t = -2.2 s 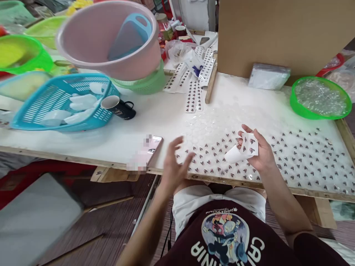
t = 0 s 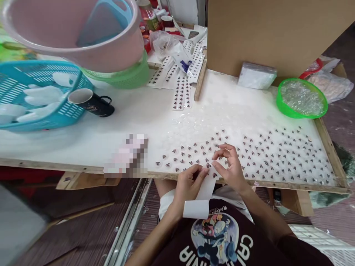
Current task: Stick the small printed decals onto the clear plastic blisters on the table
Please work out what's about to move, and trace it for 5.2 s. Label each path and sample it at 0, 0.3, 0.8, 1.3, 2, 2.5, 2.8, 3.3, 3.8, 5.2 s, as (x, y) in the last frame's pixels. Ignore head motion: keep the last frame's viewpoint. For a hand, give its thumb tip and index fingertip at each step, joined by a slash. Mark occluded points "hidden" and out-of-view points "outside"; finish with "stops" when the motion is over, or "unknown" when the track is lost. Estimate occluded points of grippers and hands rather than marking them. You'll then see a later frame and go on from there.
left hand: (208, 169)/(203, 179) (209, 169)/(204, 180) (205, 172)/(199, 182) (204, 171)/(197, 182) (204, 171)/(198, 182) (203, 170)/(197, 180) (201, 163)/(194, 177) (201, 163)/(201, 168) (204, 164)/(202, 171) (205, 169)/(203, 176)
right hand: (213, 163)/(219, 149) (212, 165)/(217, 153) (238, 129)/(245, 123) (234, 133)/(236, 124) (245, 129)/(245, 131) (243, 131)/(244, 130) (221, 146)/(220, 145) (209, 162)/(208, 162) (207, 160)/(208, 149) (250, 131)/(252, 123)

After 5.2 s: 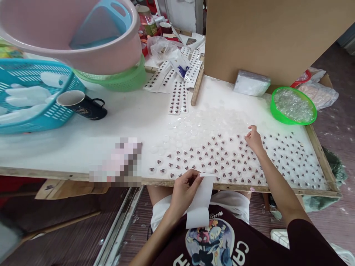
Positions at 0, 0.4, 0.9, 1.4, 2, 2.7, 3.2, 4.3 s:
curled white decal backing strip: (200, 201) (200, 202) (200, 199) (200, 199) (199, 199) (199, 202) (199, 201) outside
left hand: (202, 175)/(199, 182) (202, 176)/(199, 183) (202, 175)/(199, 182) (201, 174)/(199, 181) (200, 175)/(198, 182) (200, 175)/(197, 183) (200, 174)/(197, 181) outside
right hand: (246, 136)/(248, 129) (245, 137)/(247, 130) (255, 133)/(254, 134) (251, 136)/(251, 136) (250, 136)/(252, 136) (250, 138)/(250, 139) (242, 140)/(242, 142) (216, 158)/(217, 158)

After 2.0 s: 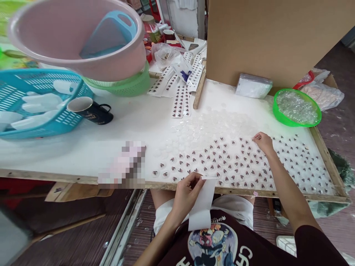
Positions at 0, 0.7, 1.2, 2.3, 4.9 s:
curled white decal backing strip: (202, 204) (202, 207) (202, 206) outside hidden
left hand: (203, 179)/(201, 186) (203, 180)/(200, 188) (203, 178)/(200, 185) outside (173, 124)/(175, 118)
right hand: (253, 139)/(255, 139) (253, 141)/(254, 142) (245, 144)/(245, 145) (219, 162)/(220, 162) unknown

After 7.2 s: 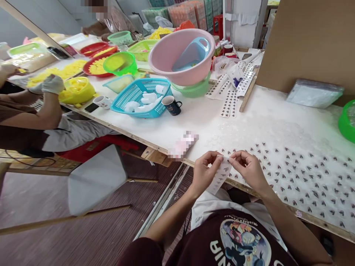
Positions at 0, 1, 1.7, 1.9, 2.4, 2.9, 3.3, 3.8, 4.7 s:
white strip of printed decals: (220, 175) (236, 172) (239, 178) (239, 178) (239, 178) (240, 179) (240, 178) (243, 177) (243, 176)
left hand: (223, 158)/(223, 159) (236, 162)/(232, 169) (238, 167)/(233, 173) (238, 167)/(232, 173) (238, 167)/(233, 172) (238, 168)/(232, 173) (239, 168)/(234, 173) (242, 167)/(237, 172) (241, 166)/(236, 171)
right hand: (229, 160)/(230, 162) (241, 160)/(246, 150) (334, 149)/(348, 143) (323, 148)/(333, 141) (316, 149)/(319, 140) (319, 152)/(323, 142) (315, 157)/(318, 145) (336, 144)/(335, 145) (318, 151)/(321, 152)

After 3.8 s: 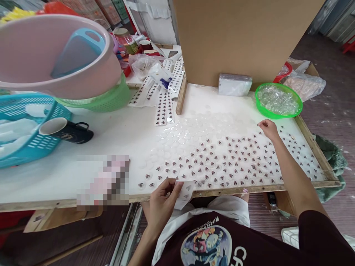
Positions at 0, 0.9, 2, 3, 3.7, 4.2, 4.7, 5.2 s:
white strip of printed decals: (185, 194) (184, 193) (187, 190) (186, 191) (188, 190) (194, 186) stops
left hand: (181, 183)/(178, 190) (181, 182)/(178, 189) (184, 174)/(183, 173) (183, 176)/(182, 182) (185, 175)/(182, 187) (192, 175)/(190, 185) (189, 178)/(184, 190) (188, 179)/(185, 190)
right hand: (258, 125)/(259, 126) (251, 133)/(253, 133) (196, 172)/(192, 174) (189, 177)/(191, 175) (196, 166)/(196, 162) (195, 169)/(198, 154) (254, 128)/(264, 122) (261, 126)/(269, 121)

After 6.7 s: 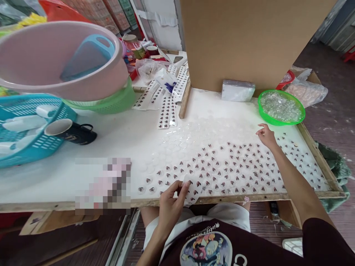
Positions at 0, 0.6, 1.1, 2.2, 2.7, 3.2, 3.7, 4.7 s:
white strip of printed decals: (192, 191) (192, 192) (191, 192) (194, 196) (199, 196) (200, 195) (197, 201) (195, 199)
left hand: (188, 183)/(184, 195) (188, 184)/(184, 195) (187, 183)/(183, 195) (191, 181)/(190, 189) (196, 182)/(193, 194) (200, 186)/(196, 195) (195, 190)/(188, 203) (193, 190)/(186, 203)
right hand: (259, 133)/(257, 127) (256, 136)/(256, 137) (256, 137)/(257, 137) (200, 181)/(201, 182) (197, 180)/(197, 167) (204, 174)/(209, 163) (244, 134)/(251, 128) (249, 131)/(250, 131)

